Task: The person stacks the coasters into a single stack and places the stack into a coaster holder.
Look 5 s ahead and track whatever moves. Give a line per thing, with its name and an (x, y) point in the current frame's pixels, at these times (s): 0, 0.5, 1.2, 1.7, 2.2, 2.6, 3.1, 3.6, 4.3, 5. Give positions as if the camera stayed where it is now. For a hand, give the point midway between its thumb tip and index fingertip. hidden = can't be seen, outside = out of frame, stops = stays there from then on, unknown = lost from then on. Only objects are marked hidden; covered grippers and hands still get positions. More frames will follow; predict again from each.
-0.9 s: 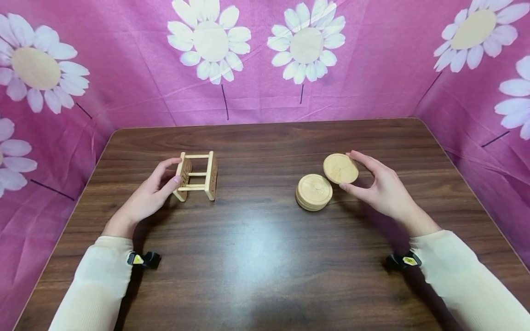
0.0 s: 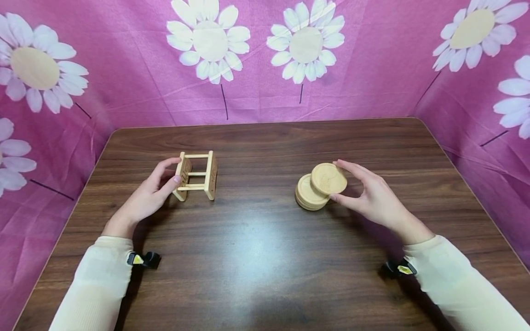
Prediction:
round wooden coaster: (329, 178) (320, 184) (315, 187) (315, 187) (315, 187) (315, 188) (315, 188) hidden hidden hidden
left hand: (183, 169) (183, 169) (182, 168) (182, 169) (175, 164) (207, 167) (269, 184) (305, 185) (318, 186) (304, 182)
right hand: (341, 181) (331, 185) (327, 188) (328, 187) (331, 187) (333, 191) (331, 193) (325, 192) (323, 193) (320, 192)

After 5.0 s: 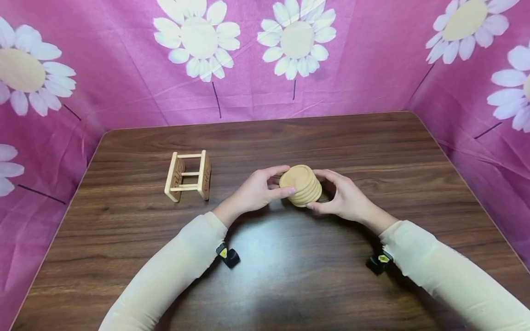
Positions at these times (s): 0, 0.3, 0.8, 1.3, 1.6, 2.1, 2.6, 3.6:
stack of round wooden coasters: (301, 186) (300, 183) (298, 175) (283, 175) (261, 174) (221, 170) (187, 164) (177, 164)
left hand: (298, 179) (294, 178) (288, 173) (271, 174) (250, 173) (209, 169) (178, 163) (165, 161)
right hand: (315, 190) (313, 186) (311, 176) (296, 174) (274, 171) (234, 165) (200, 157) (187, 157)

